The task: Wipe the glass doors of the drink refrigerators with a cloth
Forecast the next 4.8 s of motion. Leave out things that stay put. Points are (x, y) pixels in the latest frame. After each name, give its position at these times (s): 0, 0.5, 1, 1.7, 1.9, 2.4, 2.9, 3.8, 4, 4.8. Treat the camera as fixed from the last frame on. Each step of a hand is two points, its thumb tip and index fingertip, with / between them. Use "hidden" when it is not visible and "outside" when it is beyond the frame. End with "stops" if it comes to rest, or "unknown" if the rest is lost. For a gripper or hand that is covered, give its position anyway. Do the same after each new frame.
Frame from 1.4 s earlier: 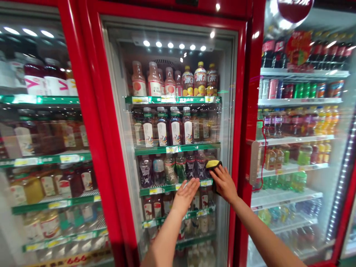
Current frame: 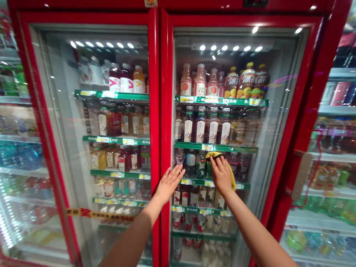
yellow and black cleaning cloth: (219, 163) (204, 161) (193, 162) (188, 178) (180, 171) (173, 141) (175, 148) (182, 157) (183, 166) (189, 150)
left hand: (172, 182)/(185, 171) (169, 191)/(172, 170) (165, 193)/(167, 171) (166, 193)/(167, 172) (166, 193)/(165, 173) (161, 180)/(157, 160) (162, 182)/(155, 161) (165, 187)/(162, 166) (168, 185)/(166, 164) (170, 180)/(171, 162)
right hand: (216, 169)/(210, 158) (202, 167)/(194, 155) (191, 169)/(183, 157) (181, 181)/(172, 177) (178, 176)/(169, 169) (168, 143)/(159, 136) (170, 151)/(160, 144) (179, 160)/(170, 152) (178, 170)/(170, 162) (190, 156)/(182, 144)

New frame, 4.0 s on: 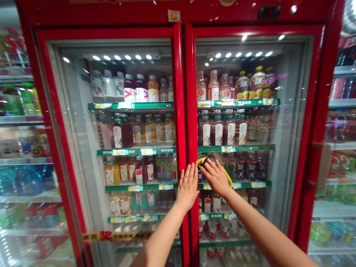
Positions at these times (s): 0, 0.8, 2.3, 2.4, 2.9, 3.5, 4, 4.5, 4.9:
yellow and black cleaning cloth: (212, 168) (216, 151) (258, 150) (267, 146) (282, 147) (297, 153) (299, 137) (301, 111) (298, 138)
left hand: (199, 190)/(197, 168) (201, 185)/(203, 165) (235, 176)/(239, 156) (237, 176)/(241, 156) (250, 175)/(256, 155) (259, 169)/(271, 148) (258, 163)/(270, 139) stops
right hand: (207, 173)/(198, 166) (218, 158)/(209, 146) (256, 156)/(248, 145) (266, 153)/(262, 140) (282, 153)/(279, 138) (298, 157)/(302, 141) (295, 138)/(301, 123) (300, 106)/(305, 92) (292, 139)/(291, 128)

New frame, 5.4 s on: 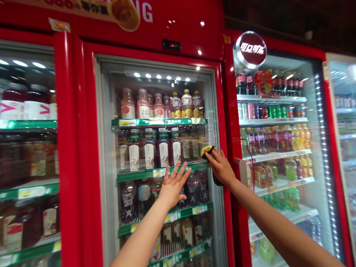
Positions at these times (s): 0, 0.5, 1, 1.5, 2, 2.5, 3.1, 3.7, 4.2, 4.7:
yellow and black cleaning cloth: (213, 161) (211, 158) (198, 162) (181, 169) (159, 169) (142, 172) (124, 185) (115, 169) (116, 199) (101, 177)
left hand: (187, 199)/(191, 170) (172, 201)/(177, 172) (153, 198)/(154, 169) (140, 198)/(139, 168) (114, 204)/(117, 175) (103, 209)/(100, 181) (95, 218)/(80, 187) (97, 220)/(77, 191) (98, 223)/(81, 191) (90, 218)/(64, 187)
right hand: (210, 162)/(203, 153) (207, 159)/(202, 150) (194, 165)/(187, 156) (178, 171)/(166, 165) (155, 174)/(141, 167) (138, 176)/(122, 169) (114, 192)/(96, 189) (99, 176)/(89, 170) (109, 203)/(95, 200) (91, 185)/(74, 181)

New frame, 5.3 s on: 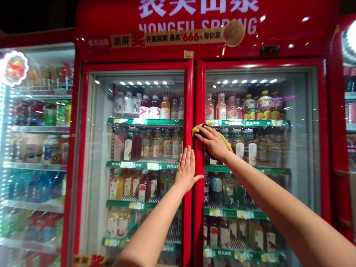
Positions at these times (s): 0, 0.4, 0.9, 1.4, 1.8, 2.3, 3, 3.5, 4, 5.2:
yellow and black cleaning cloth: (210, 138) (218, 165) (222, 142) (230, 144) (237, 139) (256, 137) (281, 150) (302, 147) (322, 145) (321, 153)
left hand: (203, 176)/(194, 150) (205, 186)/(199, 158) (207, 179)/(204, 152) (211, 170)/(212, 148) (220, 163)/(222, 142) (232, 163)/(235, 143) (248, 164)/(251, 144) (262, 166)/(268, 146) (281, 160)/(293, 145) unknown
right hand: (203, 141)/(194, 136) (213, 170)/(203, 165) (219, 147)/(212, 137) (226, 147)/(221, 134) (233, 144)/(225, 132) (254, 141)/(245, 129) (281, 155)/(277, 139) (301, 149)/(298, 134) (321, 149)/(314, 132) (312, 154)/(308, 142)

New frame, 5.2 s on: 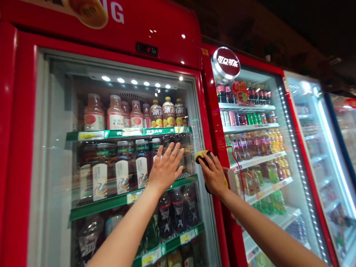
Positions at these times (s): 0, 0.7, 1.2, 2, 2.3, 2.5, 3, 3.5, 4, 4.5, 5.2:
yellow and black cleaning cloth: (208, 166) (197, 132) (192, 133) (158, 151) (154, 141) (137, 158) (106, 161) (65, 160) (65, 147) (61, 189) (35, 122)
right hand: (204, 167)/(198, 157) (192, 129)/(186, 120) (187, 127)/(182, 118) (153, 151)/(141, 141) (148, 134)/(143, 121) (128, 158)/(115, 147) (93, 166)/(75, 155) (47, 162)/(25, 150) (34, 151)/(14, 143) (54, 194)/(14, 191) (12, 126)/outside

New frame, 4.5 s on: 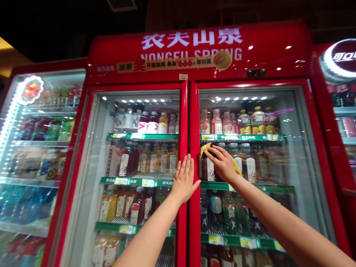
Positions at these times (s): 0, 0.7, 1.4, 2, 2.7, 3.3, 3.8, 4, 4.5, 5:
yellow and black cleaning cloth: (218, 158) (202, 122) (211, 140) (218, 131) (248, 139) (274, 139) (293, 141) (293, 127) (312, 125) (322, 150)
left hand: (199, 179)/(193, 159) (199, 166)/(196, 148) (203, 162)/(201, 144) (209, 154)/(205, 136) (226, 155)/(224, 138) (248, 156)/(249, 138) (269, 156)/(270, 139) (277, 152)/(278, 135) (276, 148)/(287, 133) (276, 146)/(291, 133)
right hand: (213, 160)/(201, 154) (196, 123)/(188, 116) (201, 143)/(194, 136) (212, 132)/(204, 123) (239, 139)/(231, 132) (262, 138)/(252, 134) (284, 139)/(275, 129) (286, 125)/(276, 116) (312, 120)/(302, 110) (319, 146)/(316, 132)

